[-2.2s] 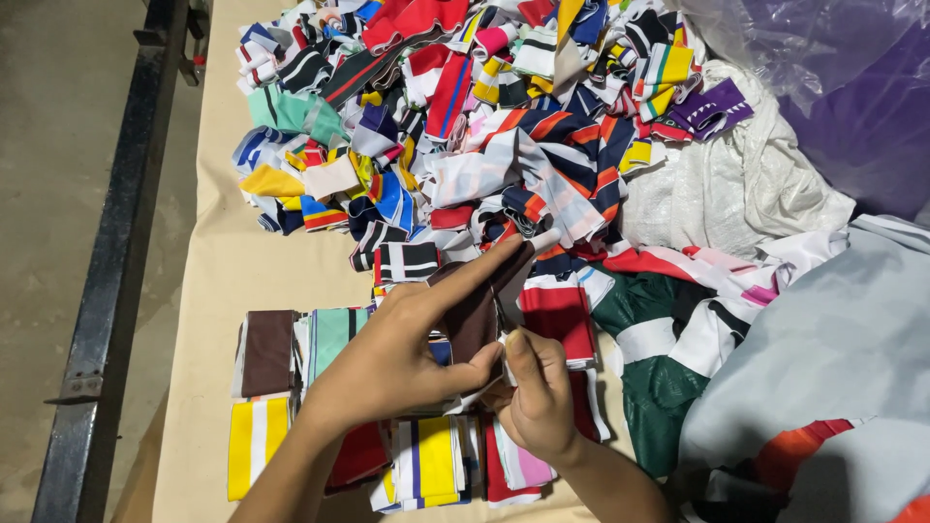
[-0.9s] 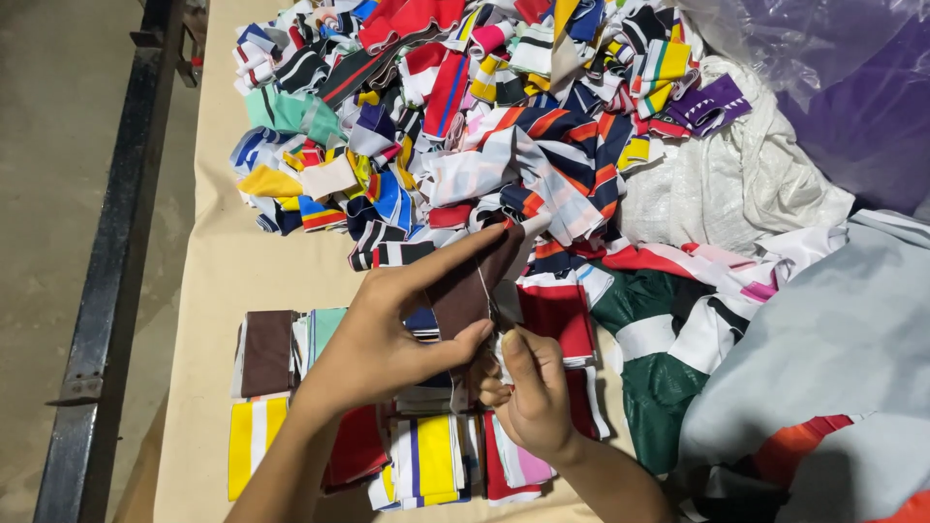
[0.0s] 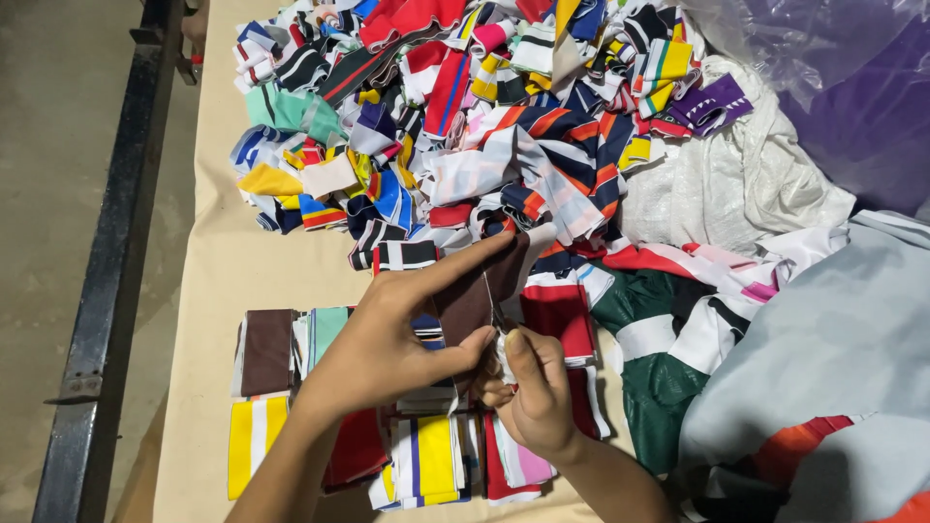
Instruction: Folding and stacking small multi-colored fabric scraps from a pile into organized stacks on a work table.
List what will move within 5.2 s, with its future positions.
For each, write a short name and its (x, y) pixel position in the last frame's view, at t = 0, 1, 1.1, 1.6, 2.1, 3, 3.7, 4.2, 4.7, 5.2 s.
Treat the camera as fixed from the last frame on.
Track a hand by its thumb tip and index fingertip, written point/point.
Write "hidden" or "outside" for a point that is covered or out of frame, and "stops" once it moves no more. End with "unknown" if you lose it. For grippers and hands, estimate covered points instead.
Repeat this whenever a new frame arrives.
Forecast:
left hand: (491, 333)/(505, 234) (496, 335)/(510, 234) (496, 339)/(512, 236) (497, 341)/(514, 237) (494, 345)/(511, 230) (499, 347)/(519, 234) (499, 353)/(522, 236) (501, 339)/(508, 231) (489, 320)/(502, 225) (493, 327)/(502, 223)
right hand: (512, 336)/(492, 363) (517, 333)/(505, 368) (518, 334)/(505, 370) (513, 332)/(491, 361) (516, 334)/(493, 363) (517, 333)/(500, 366) (518, 332)/(490, 366) (519, 338)/(511, 365) (512, 330)/(501, 362) (509, 331)/(502, 366)

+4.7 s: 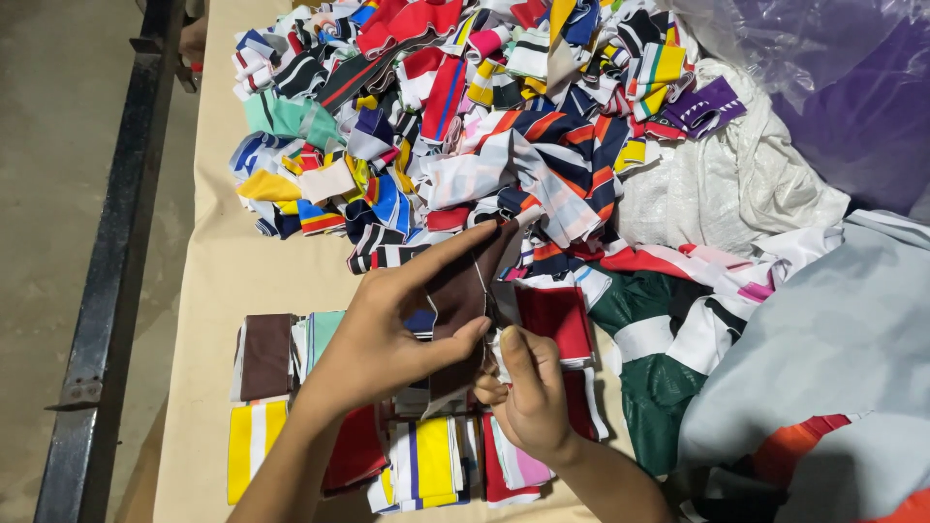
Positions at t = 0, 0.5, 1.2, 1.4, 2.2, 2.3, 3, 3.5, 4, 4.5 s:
left hand: (483, 322)/(495, 228) (487, 329)/(495, 226) (493, 334)/(500, 228) (492, 334)/(499, 228) (494, 343)/(503, 227) (497, 344)/(504, 228) (498, 342)/(511, 229) (496, 336)/(507, 228) (485, 337)/(504, 226) (502, 351)/(501, 225)

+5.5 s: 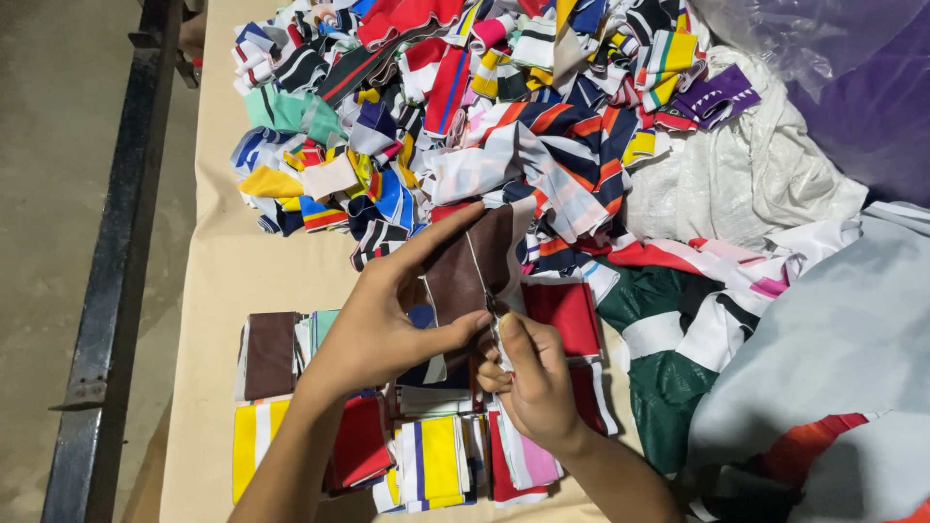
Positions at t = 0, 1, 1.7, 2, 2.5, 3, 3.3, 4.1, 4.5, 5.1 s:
brown fabric strip with white edge: (465, 273) (468, 280) (466, 286) (467, 285) (477, 295) (476, 294) (476, 296) (476, 299) (481, 297) (484, 295)
left hand: (484, 314)/(478, 206) (491, 326)/(490, 209) (488, 333)/(492, 216) (490, 332)/(488, 209) (495, 352)/(504, 221) (495, 351)/(504, 221) (494, 349)/(507, 220) (490, 351)/(507, 222) (497, 350)/(510, 221) (501, 354)/(508, 220)
right hand: (507, 321)/(494, 350) (510, 322)/(501, 355) (512, 322)/(504, 355) (513, 324)/(506, 359) (520, 323)/(518, 358) (523, 321)/(514, 341) (521, 319)/(511, 344) (522, 318)/(517, 351) (526, 317)/(518, 342) (525, 317)/(525, 353)

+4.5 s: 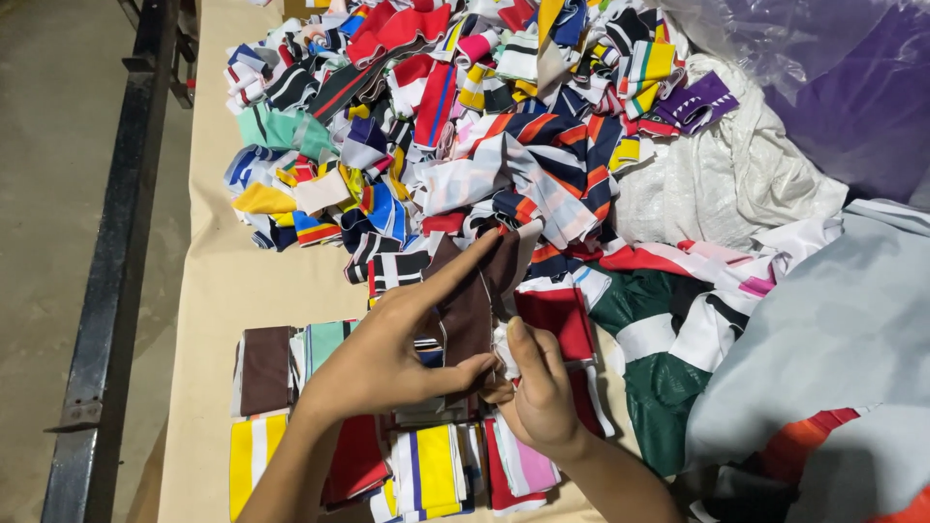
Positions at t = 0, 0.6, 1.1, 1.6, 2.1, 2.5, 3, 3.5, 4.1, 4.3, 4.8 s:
brown fabric strip with white edge: (469, 307) (472, 304) (470, 310) (470, 308) (471, 308) (466, 285) (459, 285) stops
left hand: (486, 358)/(495, 232) (491, 361)/(493, 230) (487, 373)/(492, 234) (487, 370)/(489, 234) (494, 373)/(496, 235) (475, 313)/(479, 240) (466, 318)/(476, 234) (465, 320)/(474, 235) (468, 328)/(478, 237) stops
right hand: (518, 325)/(512, 350) (518, 325)/(519, 361) (521, 332)/(513, 371) (516, 335)/(515, 374) (512, 336)/(519, 378) (509, 333)/(500, 366) (503, 336)/(495, 368) (498, 338)/(488, 365) (505, 337)/(495, 370) (502, 338)/(488, 365) (506, 339)/(502, 373)

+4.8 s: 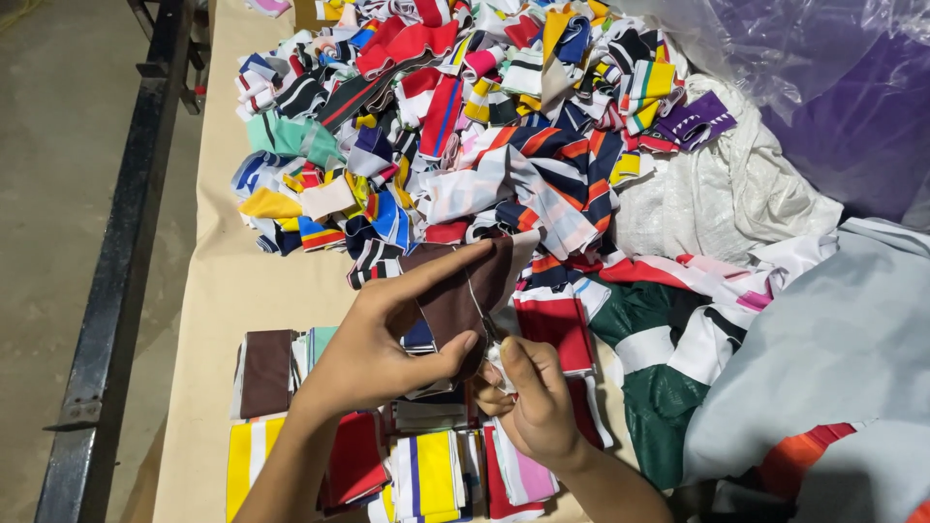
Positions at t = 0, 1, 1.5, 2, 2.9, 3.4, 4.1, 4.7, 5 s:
brown fabric strip with white edge: (462, 295) (459, 302) (461, 312) (460, 316) (465, 318) (454, 297) (457, 301) stops
left hand: (474, 335)/(488, 245) (475, 343)/(492, 247) (480, 346)/(498, 249) (480, 354)/(504, 254) (489, 357)/(501, 247) (477, 314)/(482, 250) (471, 332)/(490, 251) (473, 337)/(490, 247) (479, 340)/(493, 248)

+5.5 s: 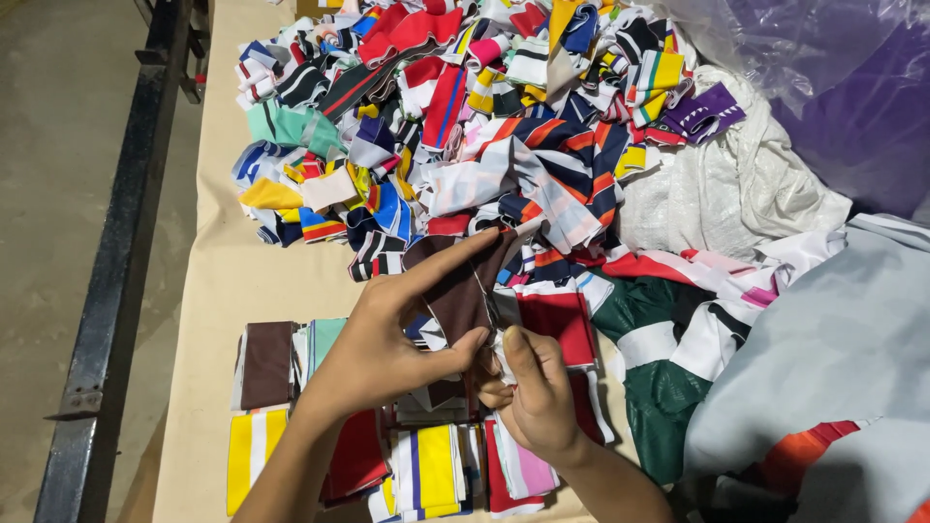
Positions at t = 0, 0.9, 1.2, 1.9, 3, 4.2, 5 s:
brown fabric strip with white edge: (464, 293) (464, 308) (467, 308) (465, 310) (460, 296) (462, 307) (462, 314)
left hand: (481, 333)/(494, 234) (486, 348)/(504, 244) (485, 349)/(505, 244) (491, 349)/(504, 240) (481, 335)/(494, 233) (489, 349)/(505, 238) (492, 352)/(509, 243)

